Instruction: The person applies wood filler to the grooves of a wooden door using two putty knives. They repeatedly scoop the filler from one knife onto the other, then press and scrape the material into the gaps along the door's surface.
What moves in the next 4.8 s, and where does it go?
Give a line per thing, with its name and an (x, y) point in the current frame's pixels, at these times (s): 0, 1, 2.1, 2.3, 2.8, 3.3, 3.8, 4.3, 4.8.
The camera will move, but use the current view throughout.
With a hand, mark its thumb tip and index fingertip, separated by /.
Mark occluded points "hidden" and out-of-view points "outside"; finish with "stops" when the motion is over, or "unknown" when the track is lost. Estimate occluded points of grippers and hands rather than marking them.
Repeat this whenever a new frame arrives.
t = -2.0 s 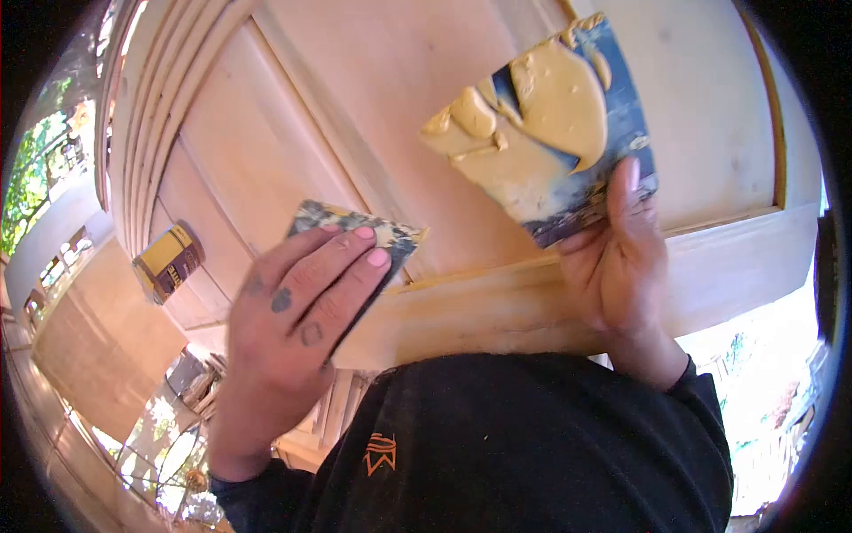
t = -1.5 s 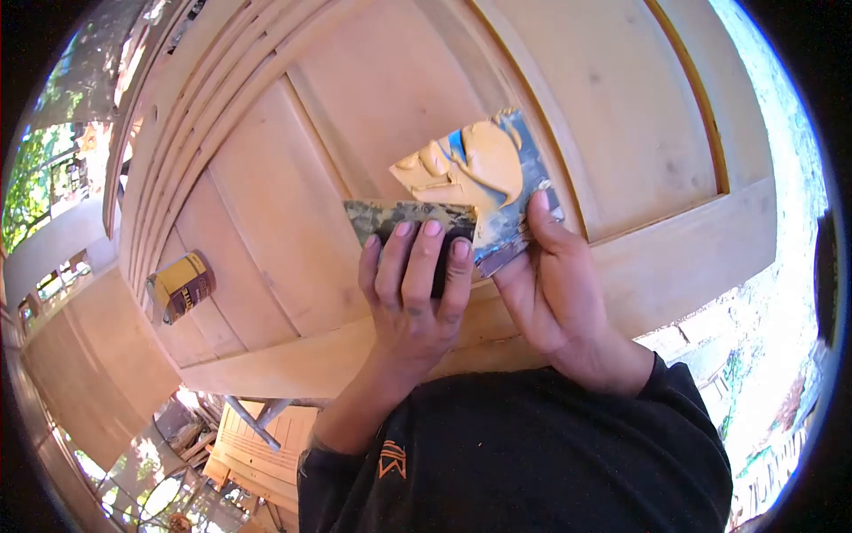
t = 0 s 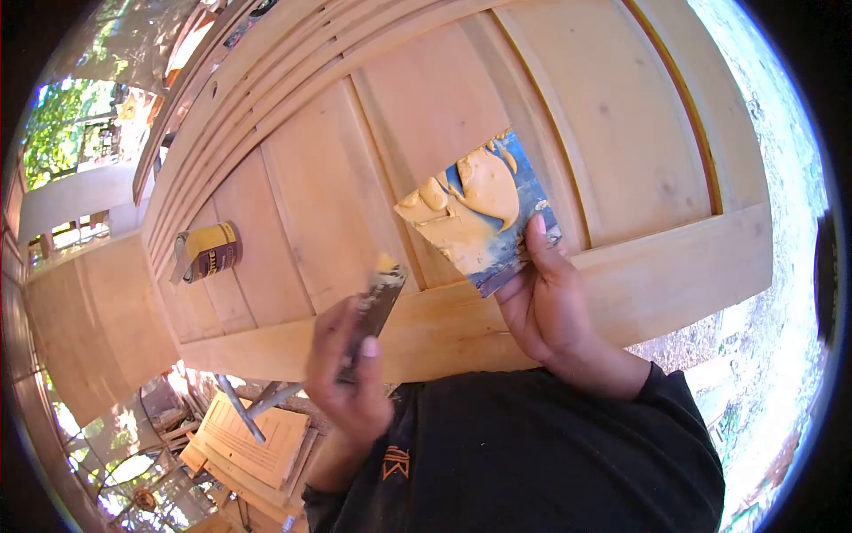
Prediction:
small dark putty knife: (373, 317) (387, 291) (396, 276) (401, 274) (411, 290) (428, 284) (365, 309) (364, 231) (363, 265)
wide putty knife loaded with yellow filler: (482, 211) (462, 235) (468, 214) (465, 217) (459, 225) (463, 204) (700, 149) (753, 167) hidden
left hand: (371, 334)/(356, 295) (418, 312)/(429, 303) (372, 311)/(402, 263) (379, 313)/(410, 260) (385, 319)/(427, 275) (407, 320)/(446, 283) (342, 306)/(329, 274) (367, 250)/(372, 208) (337, 237)/(362, 229)
right hand: (542, 213)/(507, 191) (507, 234)/(477, 223) (506, 229)/(480, 234) (499, 236)/(471, 235) (491, 237)/(462, 230) (490, 220)/(469, 224) (730, 177)/(716, 140) (762, 192)/(753, 158) (738, 163)/(735, 133)

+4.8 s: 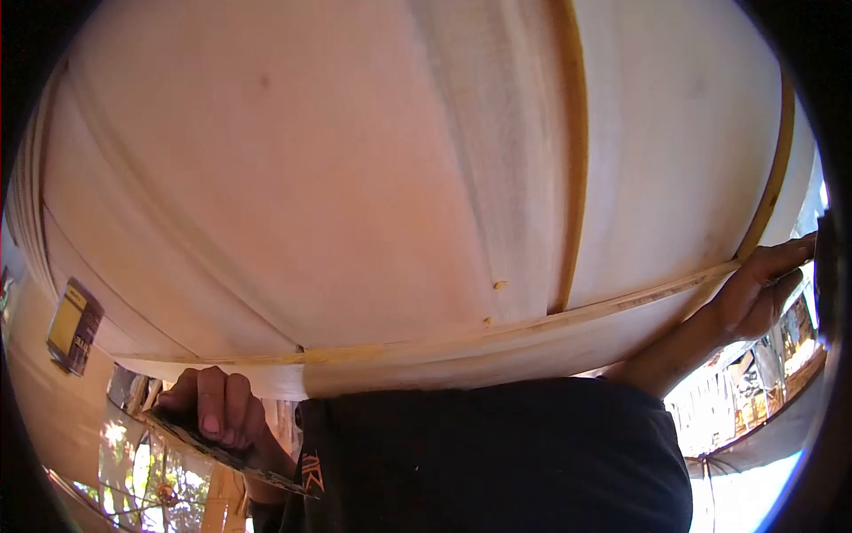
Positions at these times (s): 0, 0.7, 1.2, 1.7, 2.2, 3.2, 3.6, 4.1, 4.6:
small dark putty knife: (220, 450) (355, 402) (359, 404) (380, 397) (391, 403) (386, 401) (278, 403) (340, 348) (271, 357)
left hand: (162, 395)/(181, 402) (318, 446)/(344, 405) (366, 438)/(402, 390) (383, 438)/(427, 376) (385, 425)/(427, 372) (366, 420)/(415, 381) (325, 458)/(316, 399) (396, 422)/(403, 383) (322, 428)/(324, 392)

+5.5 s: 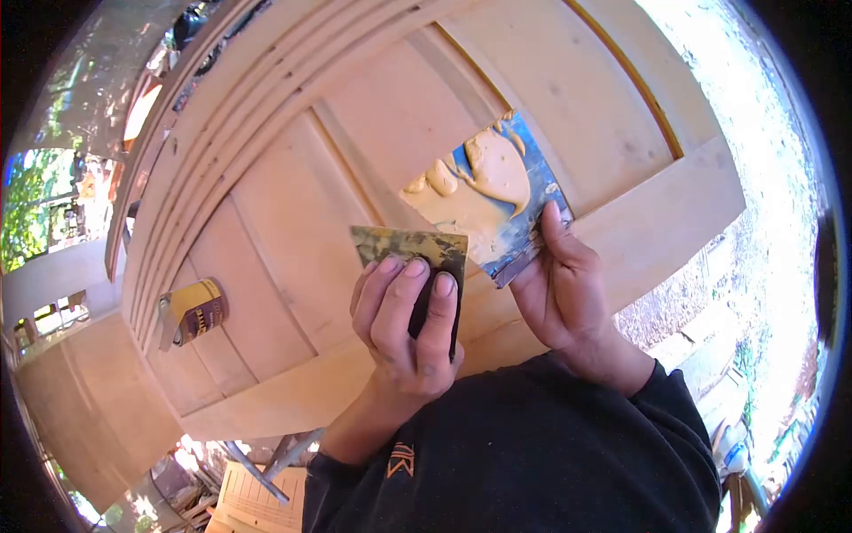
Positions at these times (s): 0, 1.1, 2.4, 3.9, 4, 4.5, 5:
small dark putty knife: (415, 273) (432, 331) (565, 217) (524, 152) (549, 153) (611, 193) (595, 116)
wide putty knife loaded with yellow filler: (490, 197) (611, 195) (663, 137) (636, 122) (644, 117) (628, 128) (626, 172)
left hand: (440, 296)/(443, 276) (412, 360)/(447, 293) (580, 251)/(587, 207) (537, 187)/(559, 155) (544, 194)/(573, 144) (596, 221)/(635, 169) (594, 161)/(631, 158)
right hand: (562, 199)/(513, 177) (662, 230)/(652, 191) (706, 152)/(684, 128) (680, 139)/(645, 114) (688, 142)/(653, 114) (667, 146)/(633, 124) (654, 157)/(624, 159)

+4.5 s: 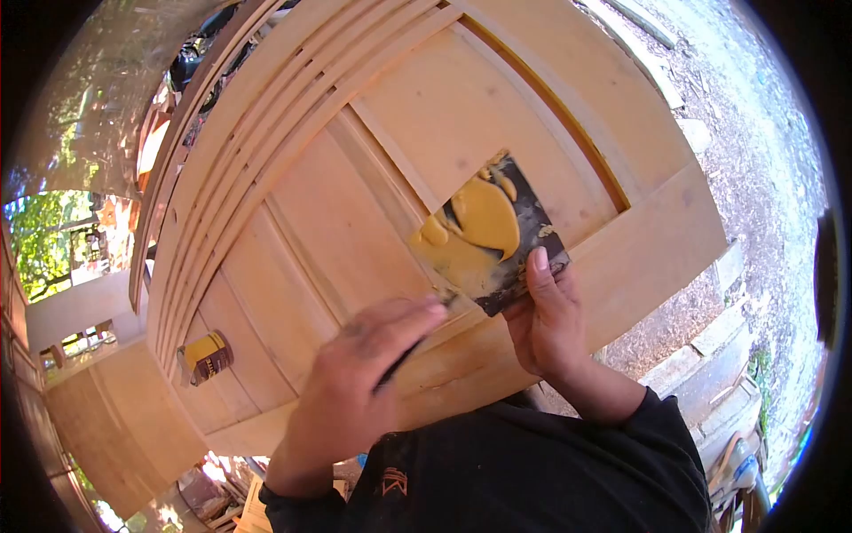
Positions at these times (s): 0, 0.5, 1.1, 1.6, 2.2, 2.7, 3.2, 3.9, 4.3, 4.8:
small dark putty knife: (410, 344) (384, 278) (386, 273) (390, 271) (470, 293) (481, 299) (467, 273) (463, 256) (447, 263) (445, 228)
wide putty knife loaded with yellow filler: (490, 233) (484, 285) (485, 288) (555, 203) (585, 193) (606, 214) (604, 208) (594, 199) stops
left hand: (401, 364)/(441, 317) (372, 330)/(425, 314) (401, 336)/(426, 313) (372, 293)/(400, 245) (466, 326)/(490, 278) (494, 341)/(516, 288) (461, 282)/(487, 258) (492, 304)/(492, 288) (475, 314)/(473, 297) (446, 254)/(458, 233)
right hand: (542, 247)/(505, 221) (527, 261)/(492, 265) (523, 265)/(492, 273) (596, 187)/(571, 181) (630, 199)/(613, 178) (660, 216)/(647, 201) (632, 224)/(644, 207) (633, 214)/(636, 196) (634, 213)/(635, 199) (642, 203)/(626, 189)

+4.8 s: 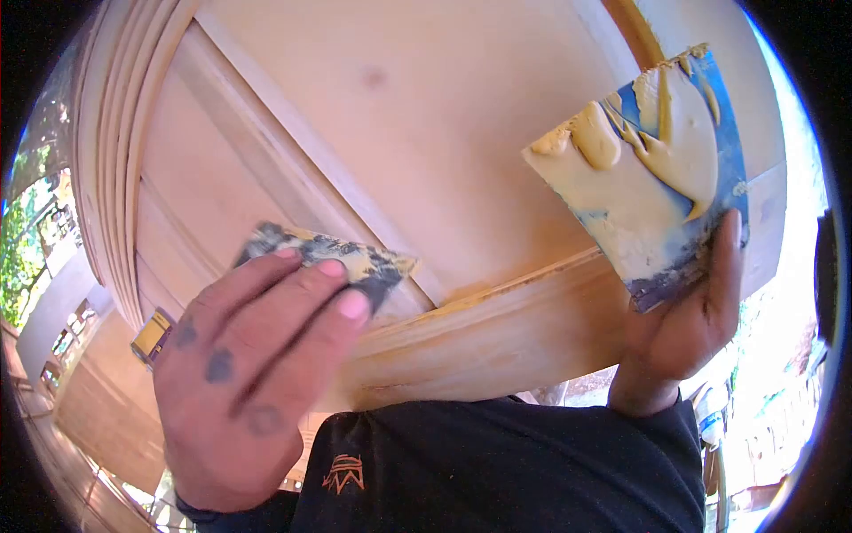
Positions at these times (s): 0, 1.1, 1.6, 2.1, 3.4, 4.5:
small dark putty knife: (319, 280) (301, 346) (362, 336) (394, 338) (338, 295) (243, 361)
wide putty knife loaded with yellow filler: (650, 173) (546, 200) (676, 168) (675, 175) (672, 171) (369, 306)
left hand: (327, 342)/(345, 296) (326, 403)/(374, 373) (366, 389)/(405, 333) (400, 411)/(445, 327) (403, 372)/(402, 337) (296, 389)/(298, 387)
right hand: (734, 229)/(707, 177) (646, 307)/(627, 183) (724, 240)/(719, 185) (738, 291)/(713, 210) (729, 249)/(711, 180) (508, 345)/(417, 263)

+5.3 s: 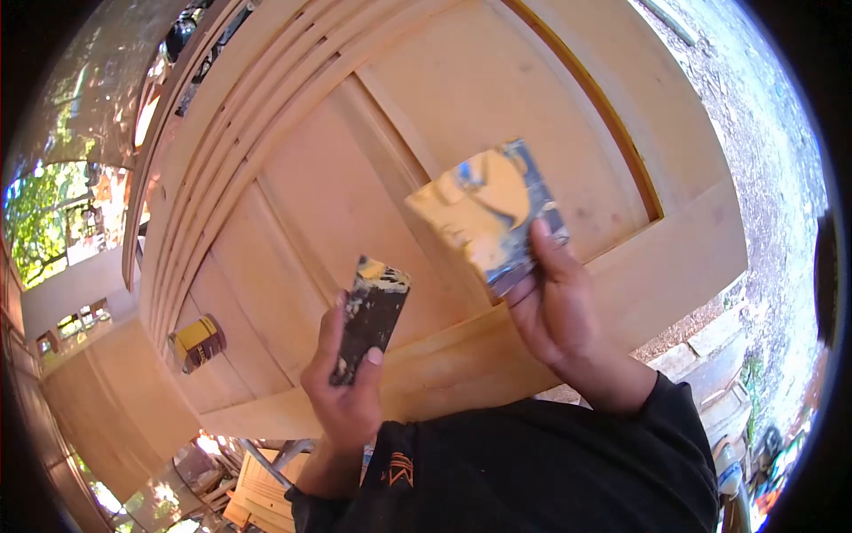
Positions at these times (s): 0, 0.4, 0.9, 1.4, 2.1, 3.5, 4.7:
small dark putty knife: (370, 320) (388, 275) (363, 287) (428, 310) (447, 284) (504, 186) (509, 283)
wide putty knife loaded with yellow filler: (490, 216) (480, 202) (619, 155) (652, 161) (659, 154) (611, 159) (626, 174)
left hand: (363, 348)/(342, 295) (406, 307)/(425, 293) (357, 323)/(382, 274) (432, 341)/(457, 300) (442, 287)/(475, 271) (485, 218)/(530, 182) (523, 320)/(553, 278)
right hand: (544, 216)/(510, 195) (542, 203)/(499, 185) (656, 186)/(628, 154) (658, 190)/(656, 171) (687, 198)/(662, 161) (652, 183)/(637, 155) (671, 201)/(664, 170)

